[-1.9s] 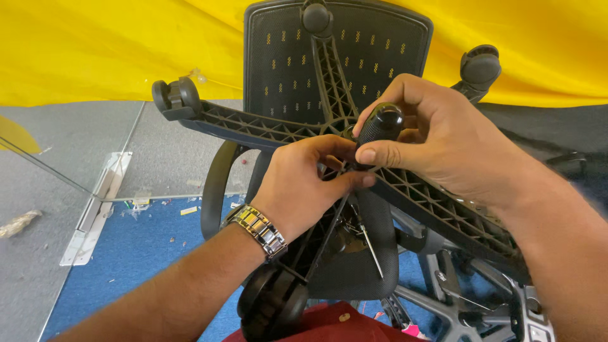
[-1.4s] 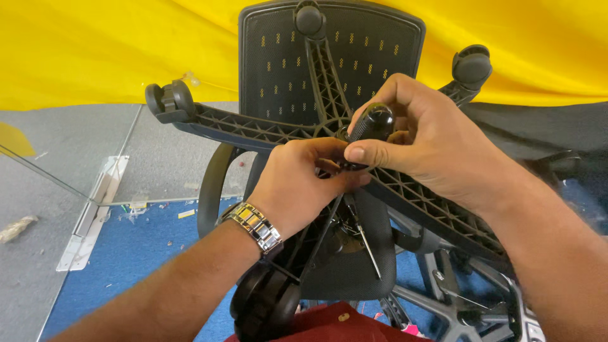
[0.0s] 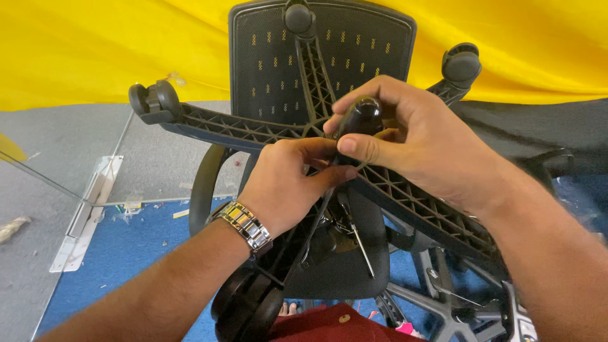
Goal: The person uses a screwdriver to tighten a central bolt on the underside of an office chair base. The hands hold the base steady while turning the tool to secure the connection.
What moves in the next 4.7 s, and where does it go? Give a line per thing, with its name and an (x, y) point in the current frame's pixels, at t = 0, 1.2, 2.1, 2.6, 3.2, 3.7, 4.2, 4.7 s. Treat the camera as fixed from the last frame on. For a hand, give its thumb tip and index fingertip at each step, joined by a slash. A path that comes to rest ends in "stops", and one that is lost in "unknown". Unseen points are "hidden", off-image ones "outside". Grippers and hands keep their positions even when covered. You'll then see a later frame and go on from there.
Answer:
black-handled screwdriver: (353, 133) (359, 129) (353, 128) (349, 132) (344, 130) (353, 135) (422, 100) (416, 101)
left hand: (351, 174)/(344, 155) (354, 172)/(347, 153) (353, 171)/(346, 152) (355, 173)/(345, 152) (348, 174)/(342, 156) (346, 188)/(337, 155) (311, 238)/(327, 172) (285, 225)/(319, 169)
right hand: (344, 147)/(340, 117) (342, 141)/(354, 119) (346, 140)/(346, 114) (333, 144)/(343, 116) (337, 141)/(337, 112) (348, 144)/(348, 126) (419, 92)/(422, 82) (419, 93)/(418, 82)

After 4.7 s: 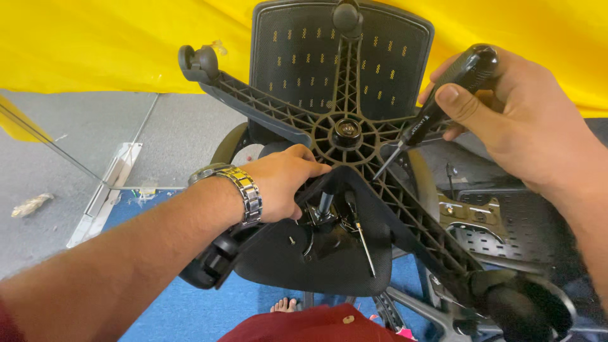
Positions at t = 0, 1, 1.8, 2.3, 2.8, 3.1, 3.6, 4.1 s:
black-handled screwdriver: (437, 105) (393, 138) (377, 127) (369, 131) (376, 135) (380, 133) (380, 136) (385, 140)
black five-leg chair base with casters: (346, 134) (345, 135) (342, 134) (339, 134) (338, 132) (333, 131) (331, 130) (329, 128)
left hand: (296, 218)/(333, 166) (276, 182)/(313, 161) (376, 169)/(364, 154) (373, 170)/(367, 154) (373, 176)/(369, 162) (365, 179)/(367, 164) (362, 183)/(365, 165) (368, 188)/(370, 164)
right hand: (441, 96)/(440, 86) (389, 137)/(387, 116) (380, 125)/(369, 92) (375, 133)/(367, 106) (377, 135)/(368, 111) (377, 130)/(370, 95) (381, 145)/(370, 112) (373, 134)/(371, 107)

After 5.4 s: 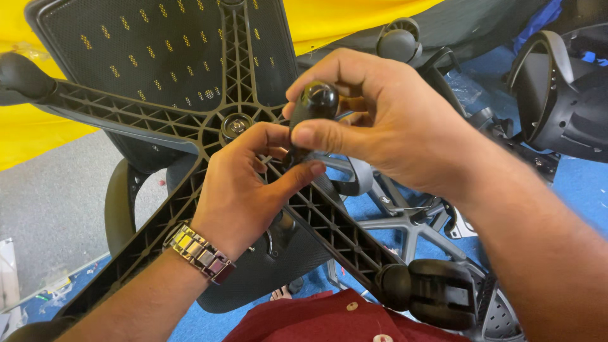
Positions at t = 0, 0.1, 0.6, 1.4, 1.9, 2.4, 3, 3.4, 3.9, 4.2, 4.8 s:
black-handled screwdriver: (306, 125) (308, 123) (302, 124) (299, 125) (299, 127) (298, 129) (283, 120) (282, 122) (281, 123) (284, 134) (277, 124)
left hand: (318, 170)/(297, 144) (315, 169)/(296, 148) (313, 171)/(291, 145) (308, 171)/(290, 148) (310, 174)/(289, 146) (309, 177)/(286, 149) (297, 163)/(281, 143) (300, 163)/(282, 147) (299, 164)/(281, 144) (297, 168)/(282, 148) (299, 160)/(286, 143)
right hand: (301, 139)/(297, 102) (292, 134)/(303, 99) (286, 144)/(283, 118) (289, 144)/(283, 101) (281, 145)/(290, 109) (280, 149)/(292, 112) (286, 149)/(267, 87) (276, 153)/(267, 101) (288, 139)/(272, 89) (270, 157)/(270, 110) (281, 142)/(268, 104)

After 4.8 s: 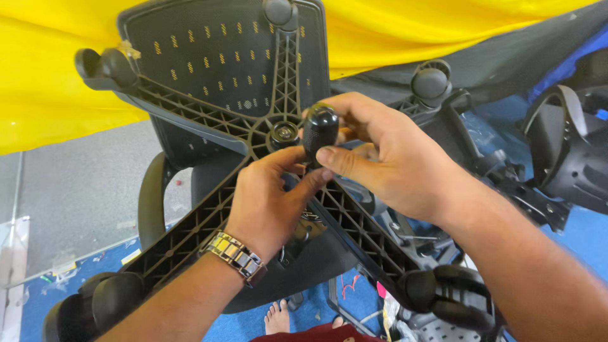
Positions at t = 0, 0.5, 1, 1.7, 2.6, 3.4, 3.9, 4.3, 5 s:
black-handled screwdriver: (317, 142) (338, 143) (348, 146) (349, 145) (349, 139) (350, 146) (349, 143) (345, 146) (330, 145)
black five-leg chair base with casters: (282, 136) (291, 138) (293, 143) (290, 145) (288, 147) (282, 152) (280, 154) (282, 156) (290, 144)
left hand: (328, 176)/(317, 160) (339, 187)/(329, 165) (353, 184)/(343, 162) (358, 184)/(338, 159) (348, 183)/(332, 162) (355, 192)/(341, 164) (353, 191)/(333, 168) (345, 198)/(326, 175) (334, 188)/(319, 170)
right hand: (320, 159)/(311, 123) (330, 161)/(334, 125) (348, 161)/(327, 122) (340, 159)/(341, 130) (351, 150)/(333, 111) (353, 160)/(339, 118) (343, 152)/(326, 118) (336, 156)/(328, 125) (330, 157)/(313, 123)

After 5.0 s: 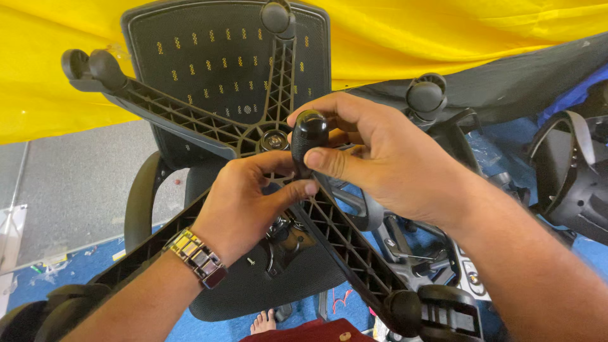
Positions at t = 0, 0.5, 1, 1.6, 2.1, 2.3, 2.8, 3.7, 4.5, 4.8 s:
black-handled screwdriver: (307, 147) (304, 150) (312, 147) (315, 146) (313, 139) (311, 143) (307, 141) (295, 140) (298, 137) (300, 141)
black five-leg chair base with casters: (273, 145) (269, 145) (266, 145) (257, 143) (254, 142) (253, 143) (255, 144) stops
left hand: (315, 191)/(302, 172) (315, 192)/(301, 167) (319, 187)/(311, 164) (314, 187)/(305, 163) (316, 180)/(303, 151) (314, 177)/(303, 157) (310, 177)/(303, 151) (311, 177)/(301, 160) (309, 176)/(298, 157) (311, 179)/(296, 158)
right hand: (306, 160)/(291, 125) (301, 166)/(293, 126) (302, 158)/(312, 115) (309, 161)/(296, 122) (316, 148)/(314, 113) (304, 151)/(304, 113) (305, 155)/(296, 118) (304, 152)/(289, 111) (287, 154)/(281, 115) (279, 151)/(294, 119)

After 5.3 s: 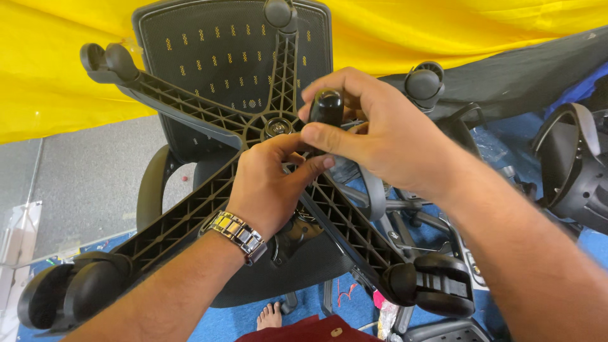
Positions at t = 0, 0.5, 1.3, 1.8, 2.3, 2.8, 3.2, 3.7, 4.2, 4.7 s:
black-handled screwdriver: (323, 123) (322, 122) (329, 125) (336, 132) (338, 131) (324, 126) (314, 129) (308, 126) stops
left hand: (328, 163)/(316, 146) (325, 166)/(315, 146) (332, 168)/(316, 149) (337, 170)/(326, 145) (338, 168)/(330, 146) (335, 167)/(321, 142) (328, 168)/(316, 150) (323, 169)/(307, 145) (321, 170)/(301, 154) (320, 171)/(303, 159)
right hand: (306, 136)/(303, 105) (324, 131)/(307, 101) (312, 133)/(308, 110) (335, 139)/(314, 109) (334, 137)/(320, 106) (322, 135)/(310, 98) (311, 141)/(295, 104) (304, 142)/(297, 112) (291, 148)/(298, 116) (291, 138)/(295, 109)

